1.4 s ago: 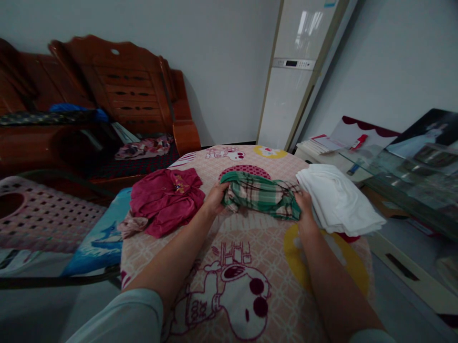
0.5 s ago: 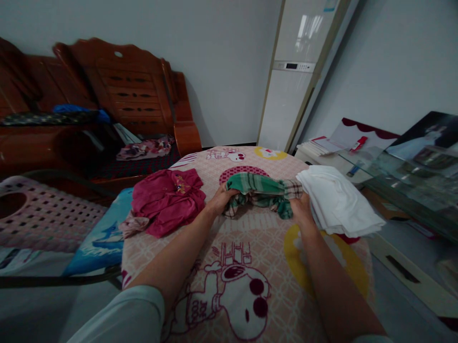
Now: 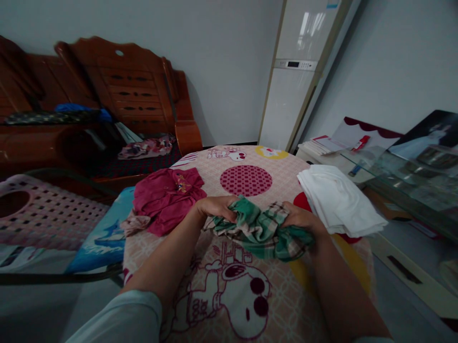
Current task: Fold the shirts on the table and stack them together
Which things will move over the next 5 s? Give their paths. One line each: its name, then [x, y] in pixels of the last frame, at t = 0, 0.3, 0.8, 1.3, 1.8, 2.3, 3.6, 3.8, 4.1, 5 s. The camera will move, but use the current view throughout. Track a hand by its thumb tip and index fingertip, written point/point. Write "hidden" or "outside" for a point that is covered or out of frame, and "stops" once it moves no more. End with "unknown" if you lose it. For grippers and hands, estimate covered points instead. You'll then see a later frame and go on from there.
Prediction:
green plaid shirt: [260, 230] [252, 183] [252, 186] [253, 184] [252, 185] [252, 188] [253, 187] [254, 187] [254, 187] [256, 210]
left hand: [236, 225]/[239, 220] [213, 165]/[220, 169] [232, 195]/[226, 201] [223, 180]/[221, 184] [232, 195]/[227, 195] [221, 187]/[218, 189] [214, 188]/[214, 193] [215, 188]/[213, 193] [218, 189]/[215, 191] [218, 212]/[221, 216]
right hand: [280, 228]/[275, 215] [292, 184]/[289, 180] [268, 198]/[267, 198] [291, 191]/[288, 191] [277, 203]/[274, 199] [308, 192]/[303, 191] [269, 214]/[264, 211] [269, 215]/[265, 214] [269, 209]/[265, 212] [279, 257]/[273, 262]

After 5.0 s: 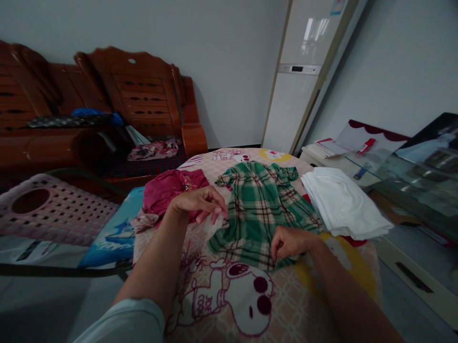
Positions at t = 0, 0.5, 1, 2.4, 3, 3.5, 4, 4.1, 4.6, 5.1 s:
green plaid shirt: [260, 211] [262, 212] [263, 212] [268, 208] [264, 211] [263, 210] [256, 209] [254, 209] [252, 212] [249, 215]
left hand: [223, 211]/[226, 215] [231, 177]/[228, 179] [232, 172]/[230, 165] [232, 207]/[226, 217] [233, 194]/[231, 196] [224, 173]/[226, 167] [214, 173]/[217, 165] [212, 176]/[216, 167] [237, 180]/[240, 176] [245, 195]/[248, 186]
right hand: [282, 257]/[277, 262] [266, 247]/[274, 252] [265, 248]/[274, 252] [240, 223]/[239, 222] [218, 264]/[214, 263] [220, 267]/[217, 266] [212, 263]/[206, 262] [208, 264]/[201, 263] [196, 284]/[191, 287] [285, 221]/[280, 223]

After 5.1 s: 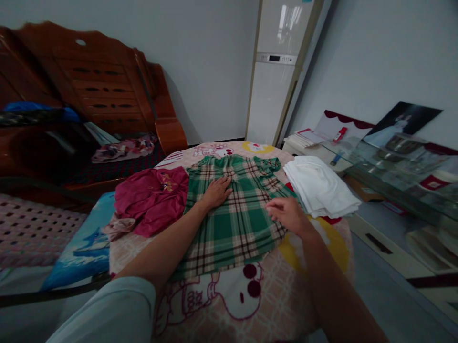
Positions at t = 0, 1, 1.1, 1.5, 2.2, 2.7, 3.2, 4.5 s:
green plaid shirt: [235, 209] [241, 207] [241, 207] [239, 208] [244, 200] stops
left hand: [231, 189]/[232, 180] [231, 190]/[232, 180] [230, 190]/[232, 180] [230, 190]/[231, 180] [271, 247]/[272, 242] [262, 220]/[261, 220] [265, 220]/[262, 220] [271, 239]/[271, 237]
right hand: [270, 210]/[265, 212] [331, 205]/[330, 202] [330, 208]/[327, 207] [295, 220]/[293, 220] [348, 191]/[346, 186] [276, 237]/[274, 240] [279, 241]/[278, 245] [294, 228]/[290, 228]

